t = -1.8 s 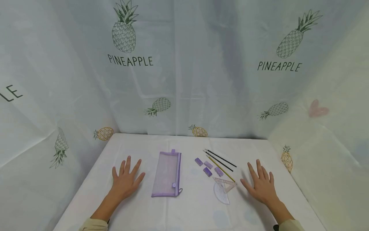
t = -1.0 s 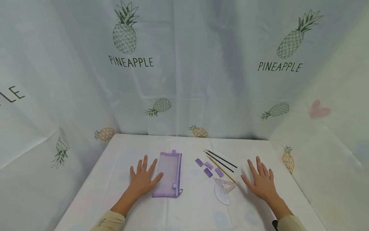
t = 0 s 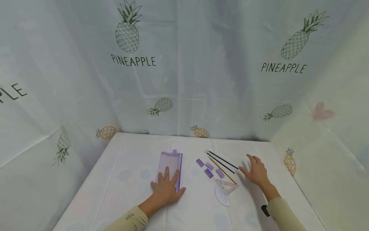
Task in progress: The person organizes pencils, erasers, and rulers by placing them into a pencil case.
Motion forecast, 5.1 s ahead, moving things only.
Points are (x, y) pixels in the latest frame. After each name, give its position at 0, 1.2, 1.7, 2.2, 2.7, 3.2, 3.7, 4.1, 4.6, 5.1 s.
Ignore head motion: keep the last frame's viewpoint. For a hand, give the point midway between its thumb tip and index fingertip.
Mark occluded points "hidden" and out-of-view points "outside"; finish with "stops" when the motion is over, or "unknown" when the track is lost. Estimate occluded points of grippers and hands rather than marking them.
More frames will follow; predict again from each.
black patterned pencil: (223, 160) (223, 159) (223, 159) (223, 158) (229, 159) (232, 161) (234, 157) (225, 156) (214, 160) (200, 168)
left hand: (182, 182) (176, 180) (176, 180) (176, 179) stops
right hand: (246, 164) (237, 169) (237, 170) (239, 170) (243, 172) (247, 175) (243, 172) (233, 172) (221, 179) (205, 186)

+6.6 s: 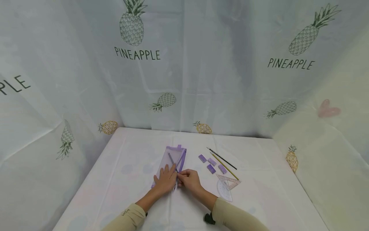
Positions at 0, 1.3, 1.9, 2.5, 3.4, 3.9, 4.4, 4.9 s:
right hand: (177, 178) (190, 172) (210, 167) (228, 161) (237, 163) (235, 168) (236, 170) (240, 171)

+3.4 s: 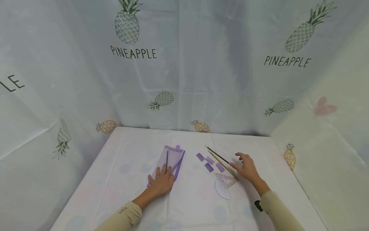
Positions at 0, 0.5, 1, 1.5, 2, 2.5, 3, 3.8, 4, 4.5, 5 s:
black pencil: (220, 157) (220, 157) (221, 155) (226, 155) (229, 153) (225, 150) (212, 150) (199, 161) (195, 164) (187, 165) (178, 165)
right hand: (235, 162) (232, 166) (233, 168) (237, 169) (239, 168) (234, 165) (221, 167) (207, 178) (204, 181) (195, 180) (184, 181)

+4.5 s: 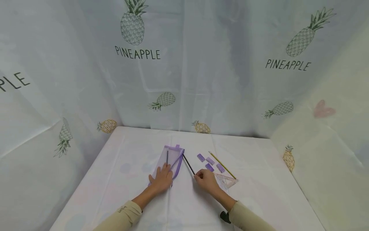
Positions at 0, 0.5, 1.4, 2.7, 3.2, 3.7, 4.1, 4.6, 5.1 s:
black pencil: (189, 165) (180, 165) (173, 163) (167, 163) stops
right hand: (196, 180) (186, 181) (175, 176) (177, 178) (176, 182) (178, 181) (178, 182) (186, 175) (205, 171)

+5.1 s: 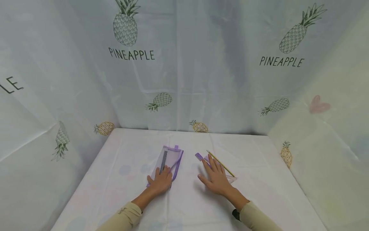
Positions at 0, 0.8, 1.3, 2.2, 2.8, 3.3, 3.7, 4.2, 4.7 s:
yellow pencil: (221, 164) (221, 164) (221, 164) (225, 160) (232, 156) (229, 151) (217, 154) (195, 165) (183, 167)
right hand: (202, 170) (226, 163) (232, 169) (237, 173) (241, 171) (233, 169) (220, 171) (200, 183) (186, 181)

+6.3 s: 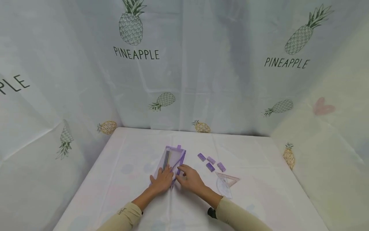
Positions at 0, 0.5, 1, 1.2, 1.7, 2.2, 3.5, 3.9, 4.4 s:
dark purple eraser: (210, 167) (210, 167) (210, 167) (210, 167) (210, 167) (210, 167) (208, 166) (203, 163) (193, 165)
right hand: (177, 174) (177, 182) (179, 183) (180, 182) (191, 176) (206, 168) (211, 171) (205, 169) (194, 171)

